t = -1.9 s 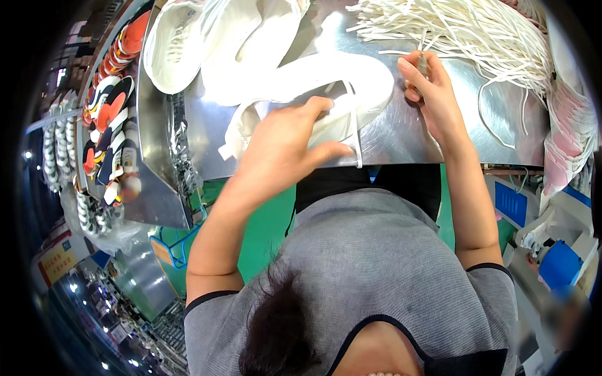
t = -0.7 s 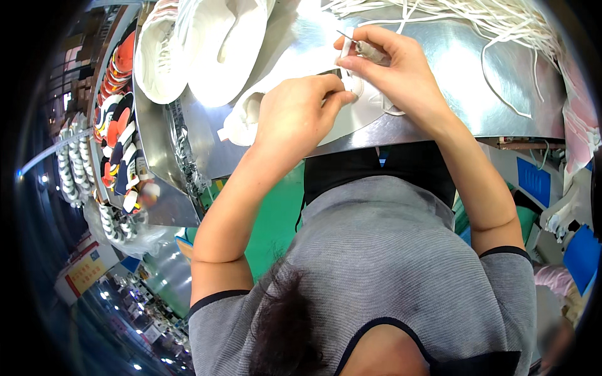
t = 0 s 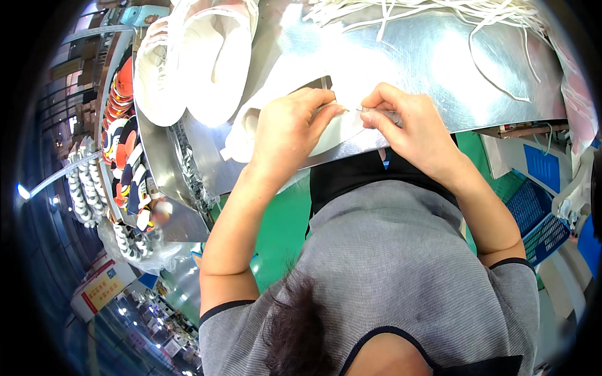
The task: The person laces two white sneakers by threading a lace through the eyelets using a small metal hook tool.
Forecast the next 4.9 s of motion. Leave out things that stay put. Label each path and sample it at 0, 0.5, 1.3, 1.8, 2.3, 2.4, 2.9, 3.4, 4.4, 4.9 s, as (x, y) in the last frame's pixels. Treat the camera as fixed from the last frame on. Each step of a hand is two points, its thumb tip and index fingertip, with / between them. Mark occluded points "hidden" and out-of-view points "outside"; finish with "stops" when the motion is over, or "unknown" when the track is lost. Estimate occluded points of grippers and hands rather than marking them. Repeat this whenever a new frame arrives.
white sneaker upper: (315, 94) (302, 108) (289, 112) (293, 105) (298, 102) (298, 102) (287, 96) (294, 99) (311, 100) (301, 105)
white shoelace: (353, 105) (355, 117) (342, 121) (280, 103) (287, 105) (299, 98) (297, 122) (350, 111) (348, 111) (345, 105)
small metal hook tool: (376, 113) (381, 126) (398, 67) (414, 61) (434, 41) (402, 66) (391, 47) (374, 60) (354, 85) (366, 45)
left hand: (339, 110)/(330, 100) (319, 132)/(320, 118) (312, 101)/(314, 102) (184, 123)/(180, 118) (256, 91)/(260, 89) (266, 94)/(268, 92) (293, 162)/(298, 156) (299, 88)/(290, 72) (323, 96)/(320, 87) (309, 100)/(322, 106)
right hand: (367, 115)/(370, 110) (390, 141)/(390, 121) (373, 79)/(386, 67) (389, 65)/(399, 62) (418, 40)/(425, 44) (377, 70)/(389, 70) (363, 48)/(360, 55) (339, 76)/(335, 74) (349, 87)/(355, 86) (361, 49)/(360, 45)

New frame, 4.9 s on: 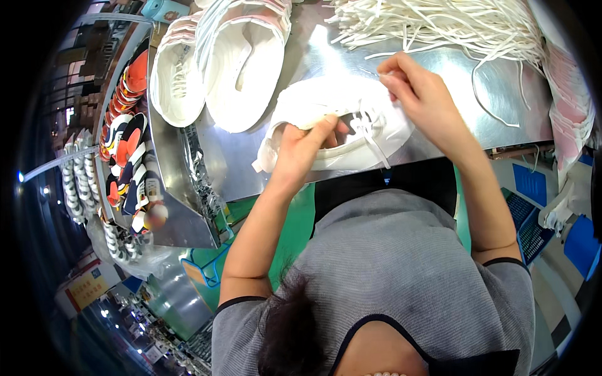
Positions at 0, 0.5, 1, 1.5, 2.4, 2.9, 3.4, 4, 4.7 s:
white sneaker upper: (334, 124) (337, 134) (328, 139) (329, 134) (327, 127) (310, 145) (307, 147) (312, 152) (310, 161)
white shoelace: (367, 127) (309, 124) (356, 124) (350, 118) (345, 113) (342, 141) (351, 151) (356, 145) (348, 150)
small metal hook tool: (388, 75) (370, 80) (370, 93) (366, 135) (350, 130) (341, 128) (357, 135) (363, 107) (360, 138)
left hand: (334, 119)/(343, 126) (207, 187)/(206, 159) (337, 154)/(327, 152) (340, 137)/(316, 133) (343, 147)/(335, 132) (340, 162)/(335, 157) (349, 166)/(338, 163) (346, 162)/(319, 123) (332, 139)/(317, 120)
right hand: (384, 79)/(382, 75) (368, 88)/(372, 81) (370, 100)/(367, 89) (367, 142)/(369, 131) (351, 137)/(359, 130) (346, 133)/(338, 123) (354, 144)/(347, 137) (342, 121)/(337, 116) (351, 138)/(355, 133)

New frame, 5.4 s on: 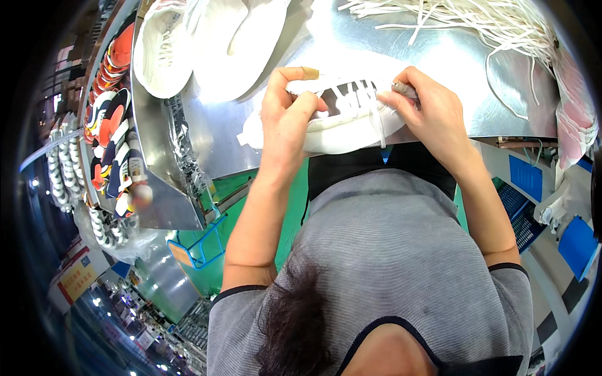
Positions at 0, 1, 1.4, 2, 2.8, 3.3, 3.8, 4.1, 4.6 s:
white sneaker upper: (331, 108) (338, 66) (334, 82) (333, 80) (347, 90) (326, 99) (343, 98) (337, 104) (330, 105)
white shoelace: (357, 99) (373, 109) (367, 74) (364, 73) (370, 88) (355, 104) (379, 101) (366, 105) (360, 108)
small metal hook tool: (402, 88) (392, 175) (393, 72) (394, 104) (375, 96) (362, 91) (384, 76) (400, 66) (375, 64)
left hand: (309, 92)/(312, 75) (352, 97)/(351, 77) (368, 103)/(355, 81) (364, 94)/(347, 87) (370, 118)/(365, 111) (347, 119)/(350, 115) (361, 123)/(361, 115) (344, 104)/(323, 78) (349, 92)/(325, 71)
right hand: (380, 98)/(398, 89) (374, 176)/(372, 170) (371, 76)/(374, 65) (392, 107)/(395, 105) (375, 107)/(384, 102) (377, 105)/(365, 89) unknown

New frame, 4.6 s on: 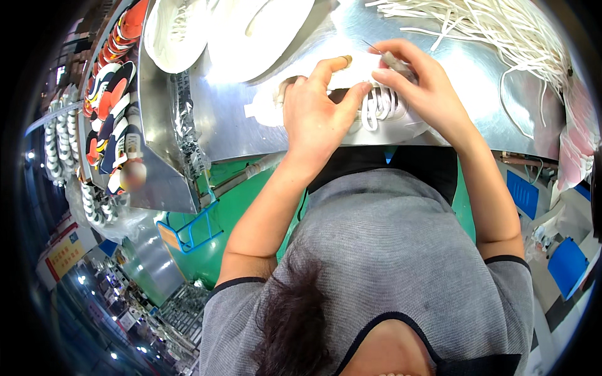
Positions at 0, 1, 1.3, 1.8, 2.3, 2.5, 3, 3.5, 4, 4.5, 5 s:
white sneaker upper: (343, 99) (346, 96) (337, 103) (338, 104) (354, 93) (350, 91) (346, 87) (342, 86) (346, 102) (344, 116) (352, 125)
white shoelace: (374, 105) (381, 100) (367, 100) (370, 100) (372, 105) (379, 92) (367, 89) (365, 79) (365, 79) (373, 115) (374, 135)
small metal hook tool: (395, 64) (411, 70) (401, 98) (391, 98) (393, 188) (419, 128) (402, 95) (386, 117) (405, 112) (395, 66) (402, 103)
left hand: (365, 88)/(341, 64) (366, 90)/(350, 58) (358, 90)/(345, 60) (364, 95)/(354, 67) (363, 72)/(355, 52) (359, 81)/(342, 53) (353, 116)/(344, 100) (356, 104)/(344, 92) (353, 123)/(352, 106) (339, 133)/(345, 131) (303, 157)/(303, 146)
right hand: (379, 74)/(379, 68) (396, 71)/(395, 65) (382, 97)/(375, 81) (379, 100)/(377, 91) (372, 173)/(365, 172) (392, 131)/(391, 121) (371, 98)/(371, 102) (385, 121)/(394, 120) (413, 117)/(411, 118) (388, 72)/(388, 65) (400, 111)/(405, 102)

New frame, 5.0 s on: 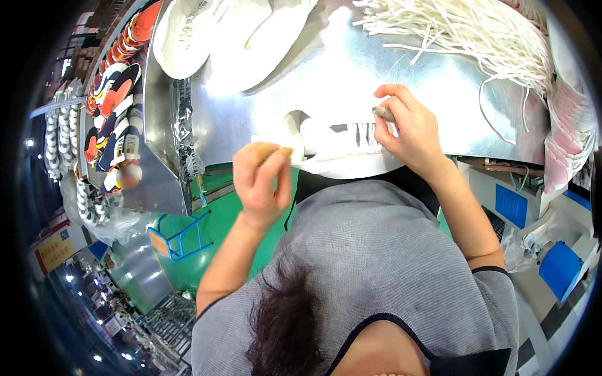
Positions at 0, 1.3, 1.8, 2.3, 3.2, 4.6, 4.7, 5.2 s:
white sneaker upper: (339, 136) (185, 37) stops
white sneaker upper: (256, 39) (256, 39) (260, 26) (311, 74) hidden (331, 54) (316, 63) (314, 81)
white shoelace: (353, 139) (183, 38) stops
white shoelace: hidden hidden hidden hidden hidden (353, 92) (366, 88) (368, 113)
small metal hook tool: (383, 113) (423, 73) outside hidden hidden (370, 87) (381, 81) (377, 97)
left hand: (289, 160)/(289, 149) (254, 14)/(248, 12) outside (221, 90)/(244, 69) (418, 118)/(422, 68) (324, 51)/(353, 56) (326, 58)/(346, 63) (346, 88)/(354, 83)
right hand: (381, 120)/(385, 112) (411, 70)/(412, 60) outside unknown

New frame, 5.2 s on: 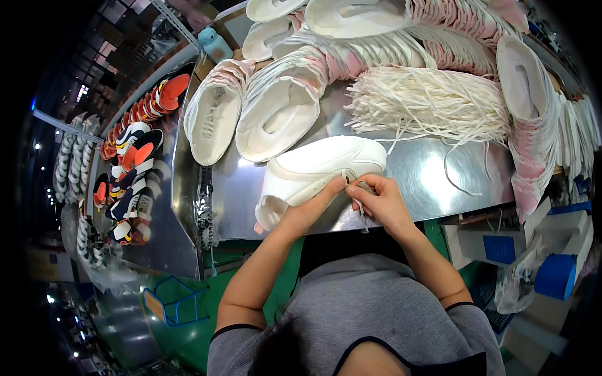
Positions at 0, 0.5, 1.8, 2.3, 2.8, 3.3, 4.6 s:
white sneaker upper: (318, 177) (324, 184) (328, 176) (293, 115) (331, 185) stops
white shoelace: (357, 199) (353, 199) (358, 193) (341, 164) (353, 182) (360, 185) (371, 200)
small metal hook tool: (363, 186) (362, 191) (393, 151) (392, 254) (375, 179) (377, 183) (391, 159)
left hand: (341, 182)/(346, 177) (341, 183)/(345, 177) (337, 202)/(333, 186) (298, 150)/(292, 134) (336, 200)/(336, 184) (351, 186)/(341, 187) (350, 189)/(349, 196)
right hand: (347, 187)/(347, 194) (359, 194)/(359, 192) (382, 159)/(386, 151) (394, 257)/(400, 256) (359, 182)/(360, 176) (368, 185)/(371, 176) (369, 170)/(380, 156)

